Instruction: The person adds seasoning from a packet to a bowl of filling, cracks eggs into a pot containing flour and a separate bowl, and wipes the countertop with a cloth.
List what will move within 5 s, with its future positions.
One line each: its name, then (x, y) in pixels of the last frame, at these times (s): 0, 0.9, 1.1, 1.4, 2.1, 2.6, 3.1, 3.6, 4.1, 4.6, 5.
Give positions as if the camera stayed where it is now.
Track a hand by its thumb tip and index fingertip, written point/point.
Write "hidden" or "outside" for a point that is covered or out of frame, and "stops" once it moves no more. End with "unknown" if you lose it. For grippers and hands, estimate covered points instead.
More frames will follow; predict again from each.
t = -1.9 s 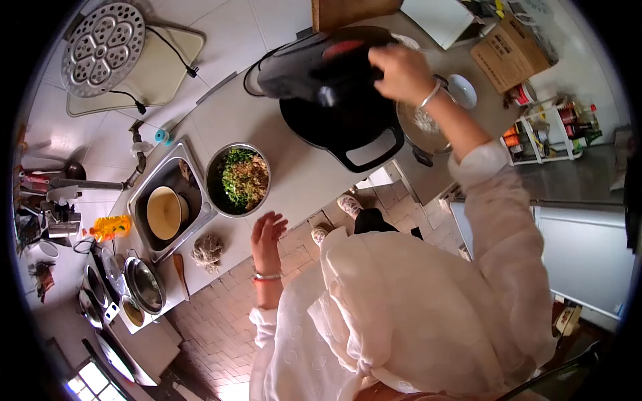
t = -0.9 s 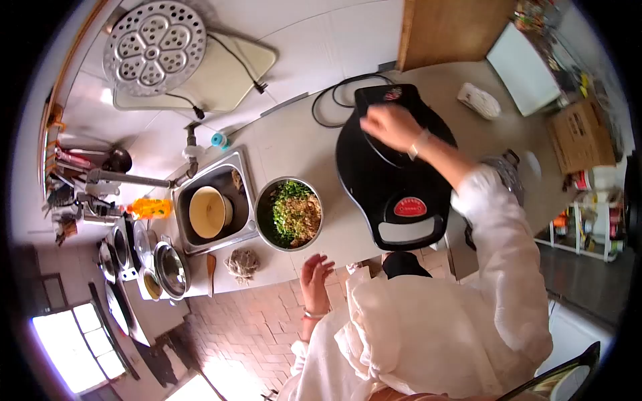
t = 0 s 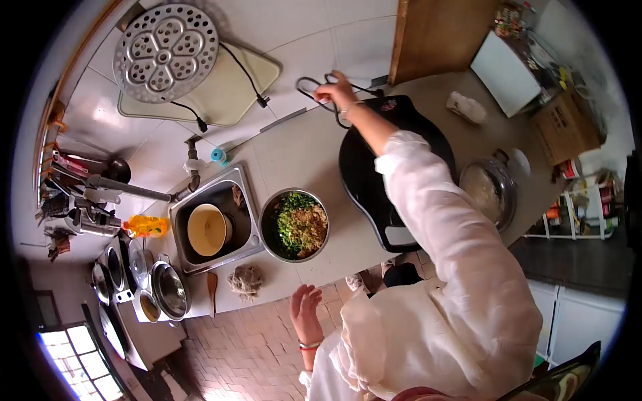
black electric griddle: (386, 172) (408, 175) (396, 170) (397, 170) (437, 247) (494, 350) (487, 307) (492, 262) (498, 259) hidden hidden
left hand: (305, 297)/(306, 287) (368, 164)/(354, 153) (328, 144)/(322, 147) (344, 127)/(357, 137) (392, 214)/(403, 202) (488, 318)/(486, 304) (478, 274)/(478, 276) (454, 266)/(452, 266) (456, 271)/(453, 270) (465, 275)/(462, 273) (453, 283)/(447, 281)
right hand: (317, 89)/(328, 76) (441, 233)/(451, 227) (441, 229)/(451, 230) (431, 229)/(433, 232) (451, 319)/(458, 308) (473, 399)/(478, 392) (480, 352)/(479, 351) (503, 285)/(503, 282) (505, 250)/(505, 246) (495, 232)/(493, 230) (481, 226)/(479, 225)

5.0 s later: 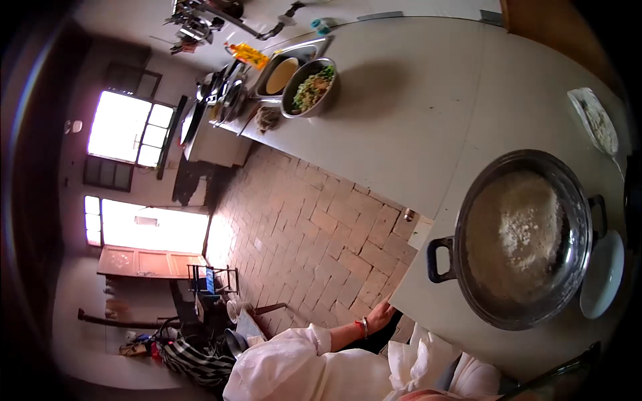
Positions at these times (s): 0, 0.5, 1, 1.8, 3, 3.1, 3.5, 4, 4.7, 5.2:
small white seasoning packet: hidden hidden hidden hidden hidden hidden (200, 329) (185, 229) (242, 67) (278, 66)
left hand: (397, 306)/(399, 300) (393, 305)/(398, 301) (379, 324)/(382, 330) (402, 343)/(428, 334) unknown
right hand: (505, 309)/(504, 306) (496, 308)/(494, 306) (436, 347)/(431, 349) unknown

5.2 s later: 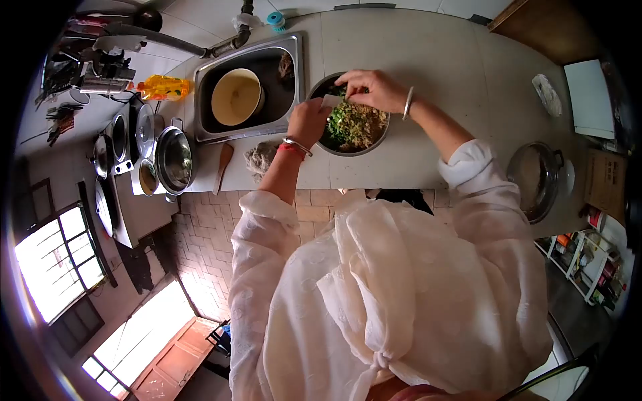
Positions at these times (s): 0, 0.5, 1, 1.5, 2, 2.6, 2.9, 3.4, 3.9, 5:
small white seasoning packet: (332, 101) (325, 107) (322, 103) (324, 100) (320, 96) (326, 99) (320, 102) (319, 110) (295, 124) (220, 326)
left hand: (329, 107)/(323, 108) (317, 104)/(318, 103) (317, 106)/(314, 105) (318, 104)/(318, 103) (318, 100)/(317, 100) (324, 103)/(323, 104) (317, 104)/(316, 104) (318, 113)/(312, 112) (283, 151)/(272, 145) (233, 334)/(232, 333)
right hand: (349, 97)/(351, 95) (331, 105)/(330, 102) (331, 101)/(328, 98) (328, 102)/(329, 101) (327, 97)/(327, 94) (336, 98)/(334, 94) (329, 99)/(327, 96) (330, 103)/(328, 103) (302, 115)/(304, 115) (217, 325)/(217, 324)

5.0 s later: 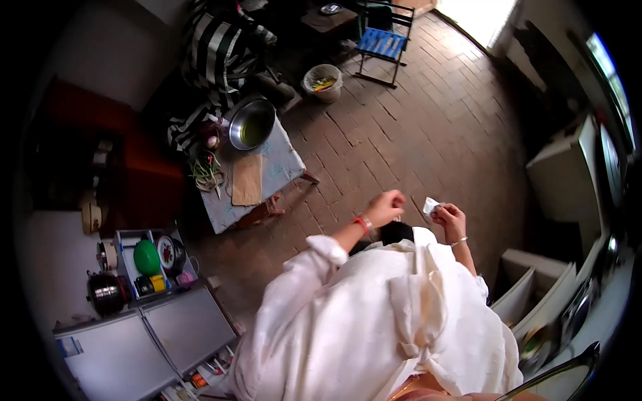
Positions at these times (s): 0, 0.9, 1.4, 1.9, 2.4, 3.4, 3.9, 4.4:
left hand: (400, 210)/(402, 203) (297, 142)/(297, 144) (341, 106)/(340, 111) (376, 161)/(376, 169) (338, 292)/(336, 291) (297, 398)/(297, 395) outside outside
right hand: (439, 207)/(438, 207) (322, 56)/(323, 58) (321, 68)/(325, 70) (304, 114)/(307, 111) (105, 175)/(122, 174) outside outside (212, 372)/(214, 373)

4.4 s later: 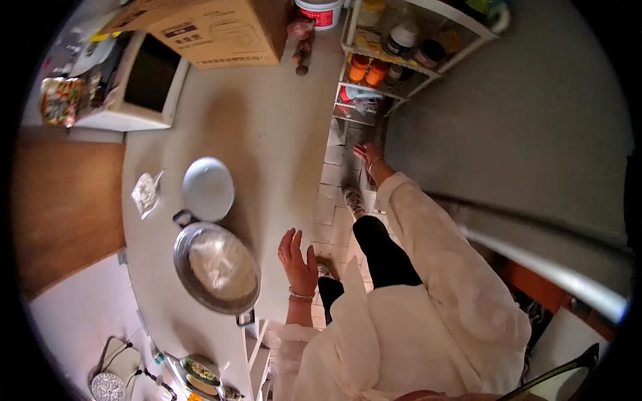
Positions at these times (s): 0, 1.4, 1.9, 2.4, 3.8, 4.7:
left hand: (309, 248)/(299, 233) (308, 230)/(294, 223) (309, 232)/(295, 225) (309, 231)/(296, 224) (309, 230)/(299, 223) (321, 229)/(305, 212)
right hand: (365, 140)/(360, 140) (359, 98)/(364, 101) (362, 102)/(367, 105) (363, 100)/(369, 103) (366, 109)/(371, 111) (387, 98)/(387, 100)

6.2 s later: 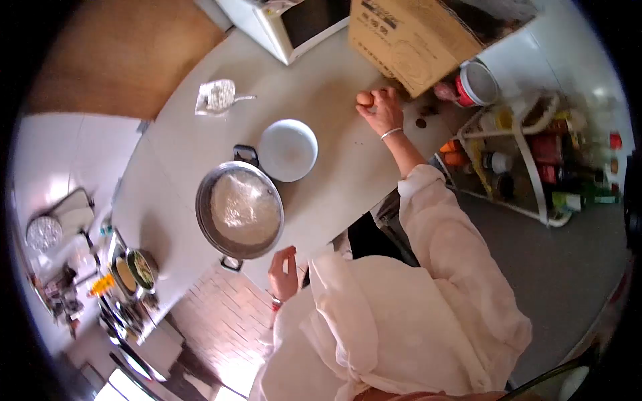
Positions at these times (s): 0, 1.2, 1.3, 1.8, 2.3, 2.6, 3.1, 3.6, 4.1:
brown egg: (365, 98) (320, 148) stops
brown egg: hidden (374, 213) (379, 215) (374, 216) (368, 206) (353, 211) (319, 221) (270, 236) (204, 269)
left hand: (290, 256)/(291, 250) (289, 259)/(293, 250) (293, 259)/(296, 251) (300, 255)/(304, 246) (300, 255)/(302, 247) (303, 255)/(305, 249) (306, 251)/(307, 243) (272, 255)/(256, 226) (224, 267)/(198, 253)
right hand: (363, 102)/(377, 98) (366, 213)/(374, 208) (371, 214)/(381, 209) (375, 207)/(373, 212) (361, 208)/(372, 196) (361, 206)/(369, 195) (362, 205)/(369, 194) (281, 223)/(253, 218) (209, 275)/(205, 270)

